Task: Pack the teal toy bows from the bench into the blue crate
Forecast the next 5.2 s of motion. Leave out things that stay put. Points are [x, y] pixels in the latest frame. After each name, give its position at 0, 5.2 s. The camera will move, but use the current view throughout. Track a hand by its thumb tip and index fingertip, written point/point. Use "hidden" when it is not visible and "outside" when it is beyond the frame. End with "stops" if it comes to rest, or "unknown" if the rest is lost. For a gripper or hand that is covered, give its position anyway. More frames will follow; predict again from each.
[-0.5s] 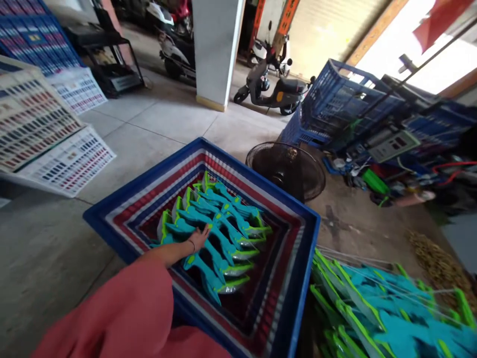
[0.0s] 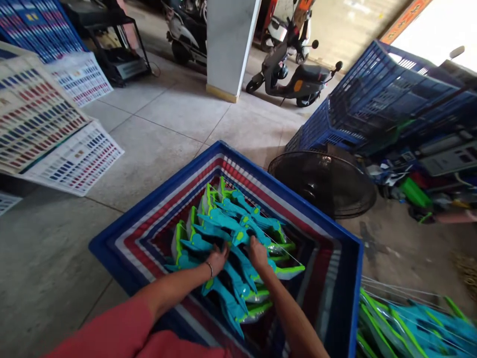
left hand: [222, 266]/[231, 249] [231, 238]/[234, 227]
right hand: [250, 247]/[253, 242] [255, 213]/[255, 208]

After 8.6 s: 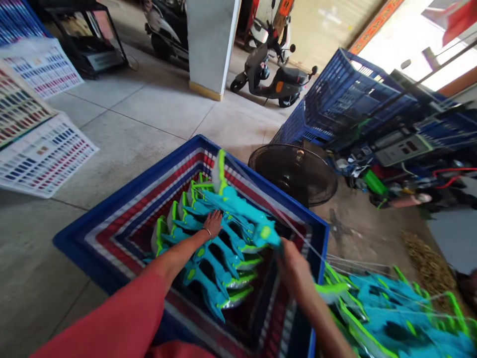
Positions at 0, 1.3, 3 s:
teal and green toy bow: [262, 232] [227, 214] hidden
right hand: [284, 254]/[284, 243] [235, 219]/[237, 216] outside

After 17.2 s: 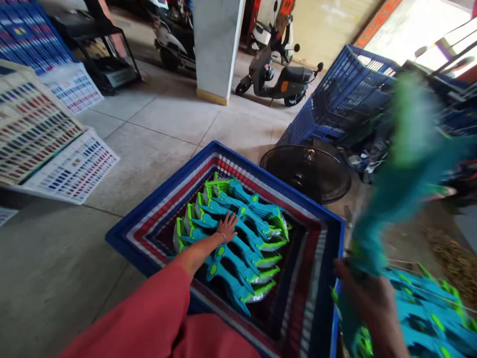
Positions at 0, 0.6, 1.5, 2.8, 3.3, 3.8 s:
teal and green toy bow: hidden [283, 211] [240, 205] [248, 221] stops

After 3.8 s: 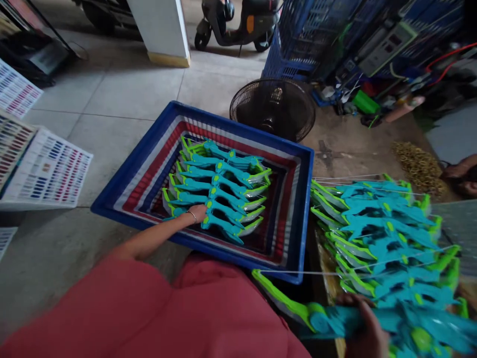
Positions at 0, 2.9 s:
left hand: [206, 216]/[206, 213] [213, 228]/[213, 229]

